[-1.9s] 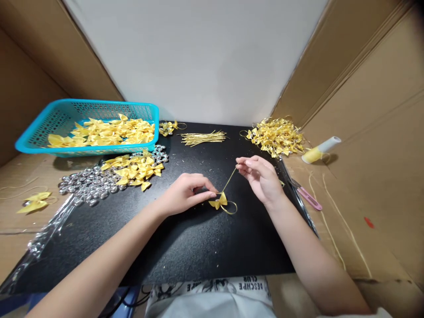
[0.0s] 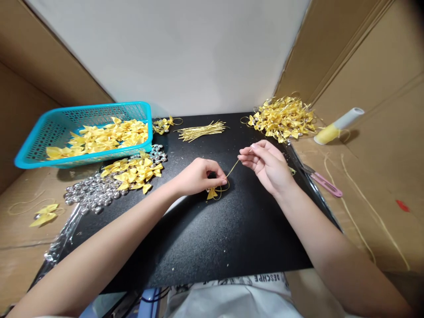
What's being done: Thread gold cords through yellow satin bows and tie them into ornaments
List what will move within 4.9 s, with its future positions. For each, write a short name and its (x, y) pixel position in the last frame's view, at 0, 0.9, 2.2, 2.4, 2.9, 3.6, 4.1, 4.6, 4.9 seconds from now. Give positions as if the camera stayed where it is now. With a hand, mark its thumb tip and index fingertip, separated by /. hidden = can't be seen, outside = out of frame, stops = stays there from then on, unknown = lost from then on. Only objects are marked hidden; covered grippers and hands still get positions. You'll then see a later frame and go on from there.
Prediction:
yellow satin bow with silver bell and cord loop: (212, 193) (211, 193) (202, 192) (202, 193) (202, 197) (205, 202) (211, 204) (221, 219) (223, 217)
long gold cord with needle: (233, 169) (229, 166) (231, 162) (232, 162) (233, 163) (234, 161) (236, 158) (237, 165) (237, 164)
left hand: (172, 185)/(170, 186) (156, 187)/(157, 187) (144, 186)/(154, 179) (144, 187)/(153, 181) (144, 191)/(151, 186) (146, 195)/(151, 191) (152, 196)/(156, 190) (165, 209)/(161, 205) (168, 208)/(163, 204)
right hand: (195, 144)/(203, 152) (198, 142)/(205, 149) (211, 131)/(217, 138) (213, 130)/(218, 137) (219, 125)/(221, 132) (216, 118)/(219, 127) (211, 115)/(213, 121) (182, 136)/(182, 139) (181, 134)/(179, 138)

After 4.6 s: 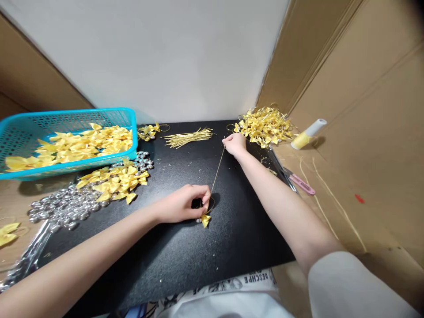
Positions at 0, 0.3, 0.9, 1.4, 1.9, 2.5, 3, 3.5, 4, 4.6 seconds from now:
yellow satin bow with silver bell and cord loop: (205, 219) (208, 217) (213, 209) (211, 207) (209, 203) (209, 202) (207, 199) (204, 196) stops
long gold cord with needle: (218, 169) (219, 168) (218, 165) (214, 162) (212, 160) (211, 158) (210, 152) stops
pink thread snips: (299, 182) (299, 182) (284, 175) (262, 176) (180, 194) (173, 193) (171, 194) (164, 190) (168, 191) (174, 192)
left hand: (154, 214)/(149, 211) (156, 213)/(152, 209) (154, 209)/(160, 213) (155, 209)/(161, 210) (153, 207)/(159, 208) (151, 203)/(159, 202) (155, 200)/(152, 203) (152, 200)/(153, 205) stops
right hand: (169, 143)/(169, 146) (168, 141)/(166, 144) (239, 182)/(248, 179) (238, 187)/(245, 188) (165, 201)/(178, 219) (163, 209)/(161, 211) (160, 209)/(159, 210) (154, 206)/(156, 211) (156, 206)/(157, 211) (157, 208)/(158, 214)

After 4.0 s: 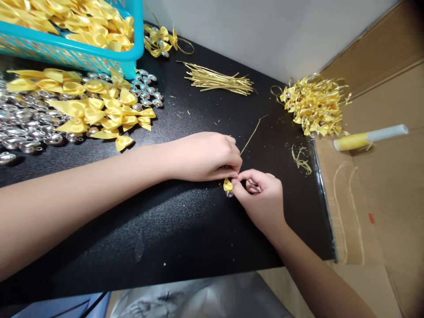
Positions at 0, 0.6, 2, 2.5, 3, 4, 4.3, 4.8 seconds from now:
yellow satin bow with silver bell and cord loop: (228, 185) (227, 186) (230, 189) (230, 190) (227, 191) (274, 180) (264, 178) (266, 183)
long gold cord with needle: (251, 137) (251, 136) (249, 137) (250, 137) (256, 153) stops
pink thread snips: (254, 186) (251, 188) (249, 187) (255, 185) (293, 170) (292, 179) stops
left hand: (183, 176)/(178, 182) (182, 174)/(175, 182) (182, 175)/(176, 183) (180, 174)/(175, 182) (181, 139)/(175, 135) (191, 167)/(184, 168) (198, 171)/(183, 183) (192, 175)/(194, 179)
right hand: (181, 184)/(180, 191) (181, 187)/(180, 195) (194, 187)/(201, 199) (202, 186)/(205, 195) (229, 167)/(234, 168) (213, 175)/(208, 191) (209, 176)/(203, 185) (217, 180)/(213, 183)

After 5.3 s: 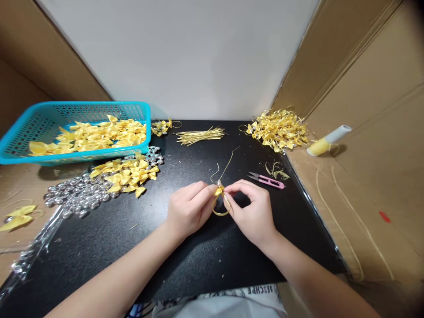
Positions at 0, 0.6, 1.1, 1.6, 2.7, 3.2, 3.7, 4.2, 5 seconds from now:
yellow satin bow with silver bell and cord loop: (219, 191) (219, 192) (219, 195) (218, 196) (216, 195) (220, 197) (220, 196) (223, 200) (226, 201)
left hand: (160, 196)/(164, 194) (160, 196)/(163, 201) (165, 199)/(162, 207) (162, 197)/(152, 215) (162, 197)/(158, 216) (161, 196)/(160, 215) (160, 195)/(156, 216) (157, 195)/(154, 217) (156, 194)/(151, 211)
right hand: (170, 197)/(168, 201) (173, 199)/(173, 206) (173, 201)/(177, 208) (170, 203)/(176, 211) (173, 200)/(174, 210) (177, 194)/(183, 209) (171, 198)/(182, 211) (176, 198)/(186, 212) (173, 196)/(176, 210)

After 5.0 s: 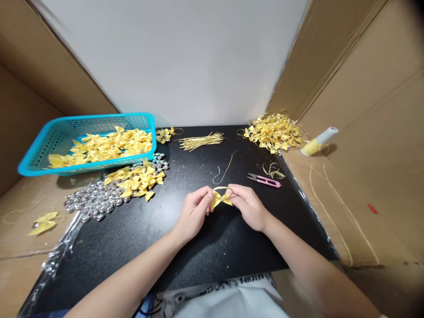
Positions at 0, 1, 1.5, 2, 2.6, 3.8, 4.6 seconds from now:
yellow satin bow with silver bell and cord loop: (221, 199) (327, 155) hidden hidden hidden hidden hidden
long gold cord with needle: (227, 170) (227, 170) (227, 170) (227, 170) (227, 170) (229, 184) (227, 177)
left hand: (159, 195)/(156, 211) (158, 190)/(154, 197) (163, 194)/(156, 201) (163, 195)/(157, 203) (152, 186)/(153, 185) (164, 193)/(162, 192) (156, 184)/(153, 193)
right hand: (174, 196)/(178, 208) (221, 141)/(219, 145) (234, 116)/(233, 117) (249, 97)/(250, 98) (173, 190)/(167, 189) (169, 189)/(171, 192) (174, 182)/(174, 188)

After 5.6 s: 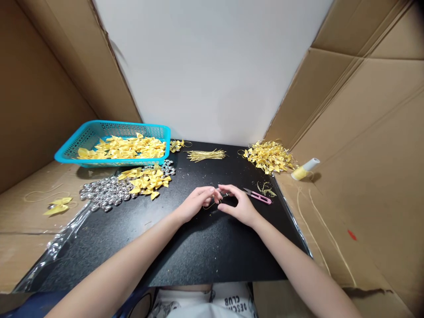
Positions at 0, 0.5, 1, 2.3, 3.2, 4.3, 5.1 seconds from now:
long gold cord with needle: (215, 201) (220, 193) (222, 194) (218, 197) (215, 198) (216, 198) (213, 200)
left hand: (162, 191)/(165, 202) (167, 199)/(168, 197) (167, 197)/(169, 198) (164, 193)/(161, 203) (160, 199)/(160, 206) (163, 197)/(159, 204) (165, 194)/(162, 201)
right hand: (163, 207)/(162, 192) (169, 200)/(166, 203) (170, 201)/(169, 207) (167, 200)/(168, 205) (169, 202)/(168, 209) (169, 201)/(169, 207) (166, 199)/(167, 203)

